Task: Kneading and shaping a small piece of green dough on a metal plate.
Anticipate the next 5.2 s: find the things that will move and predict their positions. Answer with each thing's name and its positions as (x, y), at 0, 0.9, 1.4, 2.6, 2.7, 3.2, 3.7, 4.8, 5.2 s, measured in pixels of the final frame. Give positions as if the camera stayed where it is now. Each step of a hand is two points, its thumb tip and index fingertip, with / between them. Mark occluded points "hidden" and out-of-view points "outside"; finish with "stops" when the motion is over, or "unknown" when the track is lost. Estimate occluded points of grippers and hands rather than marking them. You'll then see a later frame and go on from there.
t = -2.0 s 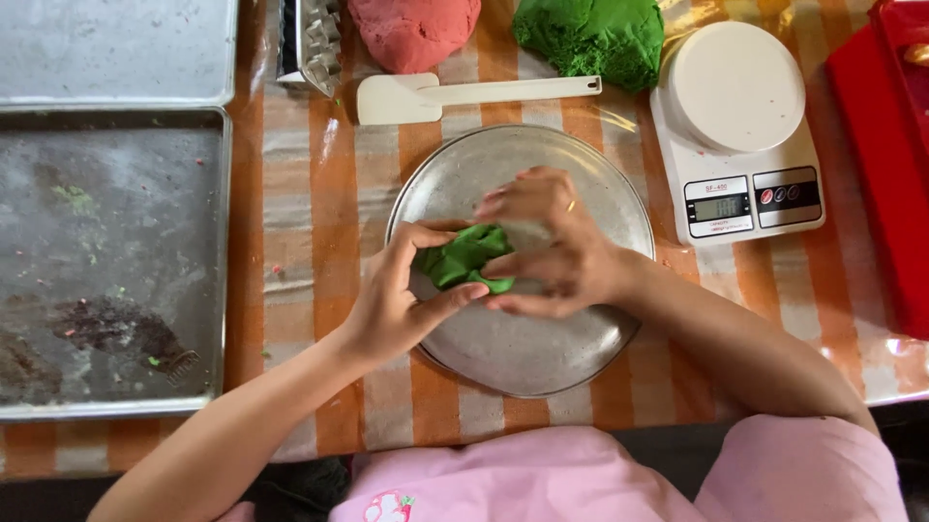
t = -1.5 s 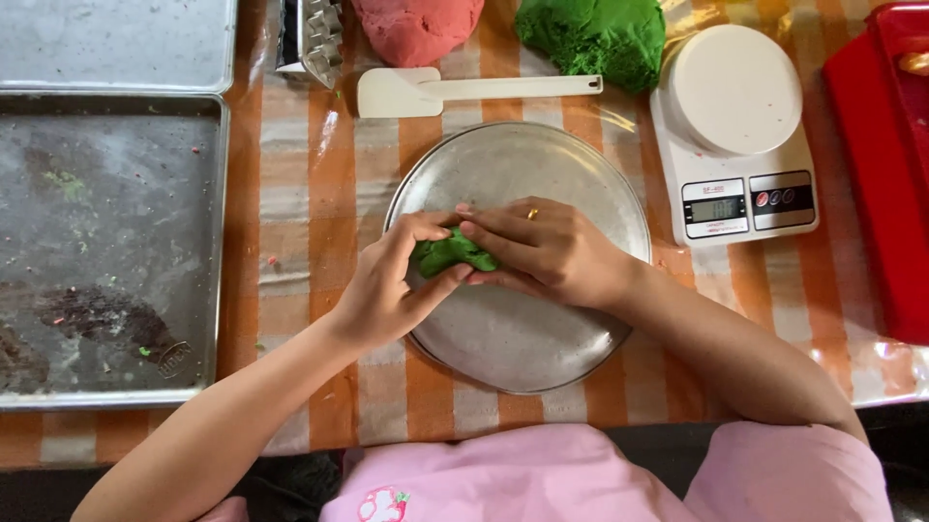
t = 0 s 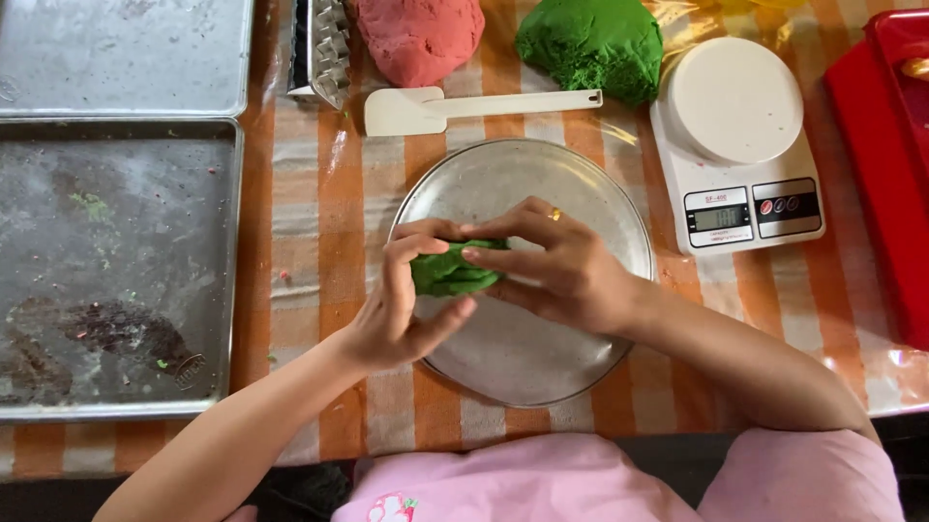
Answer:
small piece of green dough: (457, 268) (469, 293) (470, 294) (460, 298) (466, 296) (455, 260) (448, 288) (451, 300) (460, 296)
left hand: (471, 299)/(451, 245) (485, 324)/(473, 251) (489, 319)/(482, 254) (488, 311)/(484, 261) (486, 309)/(482, 256) (481, 295)/(431, 218) (492, 322)/(446, 205) (483, 319)/(451, 234) (491, 340)/(464, 251)
right hand: (471, 291)/(467, 260) (486, 318)/(471, 270) (504, 272)/(469, 237) (475, 308)/(465, 298) (476, 311)/(465, 293) (490, 280)/(488, 243) (476, 298)/(458, 242) (452, 326)/(468, 307) (476, 342)/(457, 265)

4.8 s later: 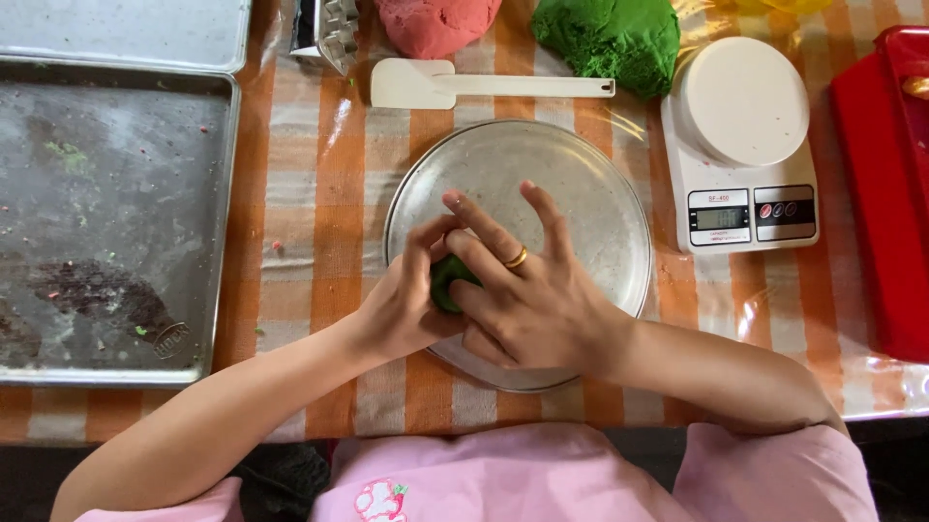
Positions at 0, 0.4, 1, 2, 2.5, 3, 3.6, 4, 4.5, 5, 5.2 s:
small piece of green dough: (454, 283) (464, 279) (487, 249) (493, 241) (478, 250) (490, 247) (489, 236) (481, 228) (488, 219) (487, 226) (482, 227)
left hand: (483, 305)/(458, 215) (491, 325)/(469, 234) (482, 273)/(476, 220) (479, 254)/(478, 236) (464, 248)/(467, 216) (490, 287)/(482, 212) (489, 276)/(481, 201) (474, 260)/(472, 207) (474, 239)/(478, 202) (470, 237)/(472, 226) (467, 236)/(474, 227)
right hand: (455, 309)/(471, 290) (479, 326)/(466, 246) (489, 273)/(488, 222) (492, 273)/(544, 254) (472, 241)/(524, 250) (491, 301)/(522, 224) (484, 287)/(499, 204) (470, 281)/(474, 188) (483, 245)/(464, 176) (471, 260)/(459, 183) (471, 258)/(461, 187)

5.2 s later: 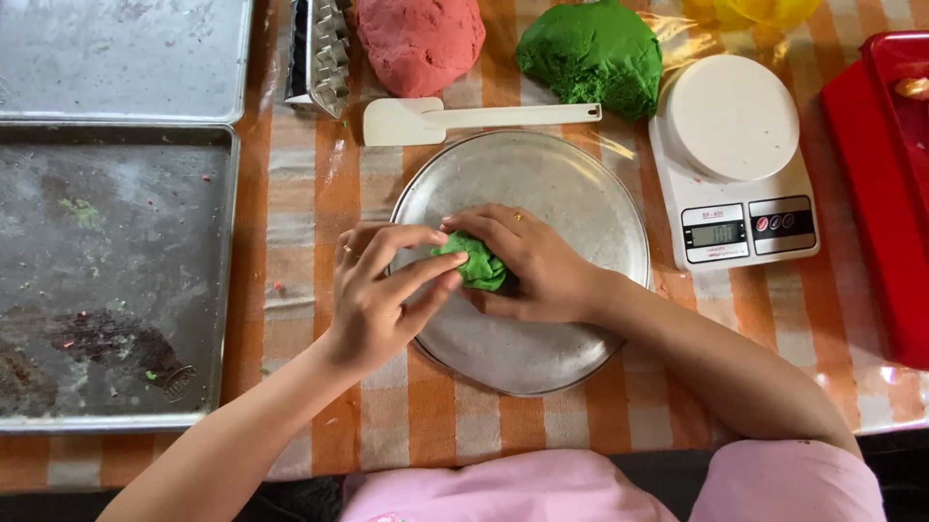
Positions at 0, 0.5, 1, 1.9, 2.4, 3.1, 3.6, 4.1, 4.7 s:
left hand: (457, 271)/(463, 262) (453, 271)/(458, 256) (471, 299)/(449, 234) (476, 288)/(471, 225) (480, 293)/(466, 228) (482, 297)/(468, 229) (478, 293)/(466, 230) (462, 271)/(458, 216) (462, 268)/(464, 235)
right hand: (463, 291)/(449, 223) (459, 300)/(443, 210) (489, 256)/(449, 229) (494, 264)/(463, 175) (497, 261)/(453, 195) (488, 269)/(460, 217) (483, 268)/(463, 217) (469, 290)/(470, 217) (477, 281)/(460, 213)

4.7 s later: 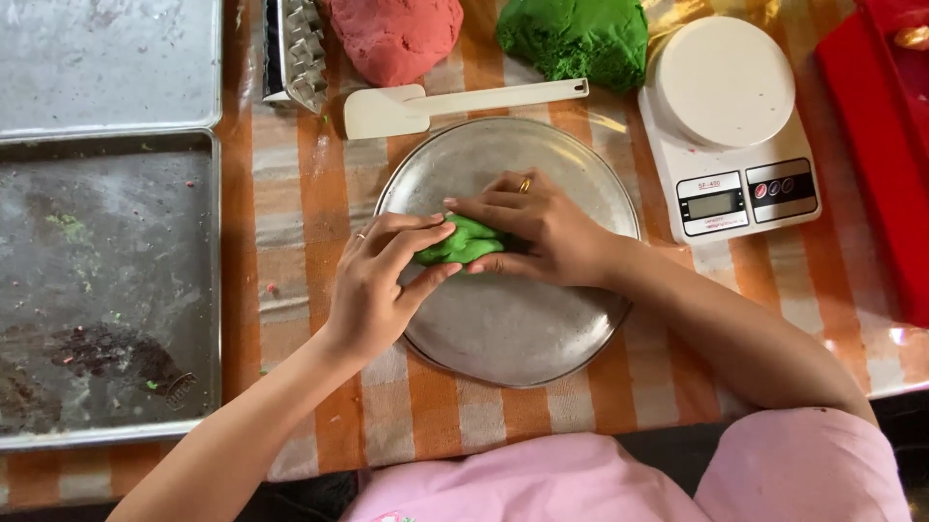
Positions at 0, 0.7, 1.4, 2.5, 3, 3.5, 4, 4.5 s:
small piece of green dough: (460, 242) (454, 273) (460, 276) (455, 290) (467, 296) (461, 312) (473, 319) (476, 330)
left hand: (454, 259)/(453, 226) (461, 284)/(445, 244) (459, 287)/(455, 266) (459, 319)/(457, 218) (493, 347)/(477, 246) (485, 333)/(470, 276) (499, 357)/(472, 294) (506, 359)/(470, 294)
right hand: (468, 271)/(446, 203) (466, 284)/(433, 240) (467, 286)/(468, 211) (461, 335)/(511, 270) (459, 323)/(507, 278) (458, 346)/(504, 296) (468, 363)/(487, 286) (477, 370)/(543, 329)

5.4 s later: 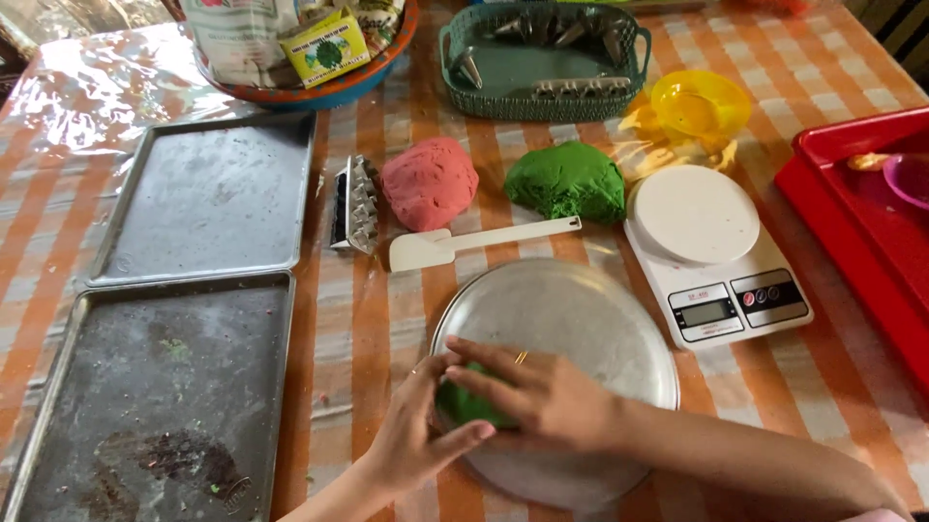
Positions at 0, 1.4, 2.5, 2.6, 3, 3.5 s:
left hand: (494, 432)/(469, 373) (445, 443)/(472, 366) (489, 421)/(469, 365) (486, 427)/(463, 362) (496, 432)/(476, 371) (473, 409)/(460, 378)
right hand: (477, 431)/(455, 369) (485, 444)/(448, 352) (481, 420)/(470, 401) (485, 432)/(467, 374) (481, 447)/(449, 344) (473, 406)/(466, 368)

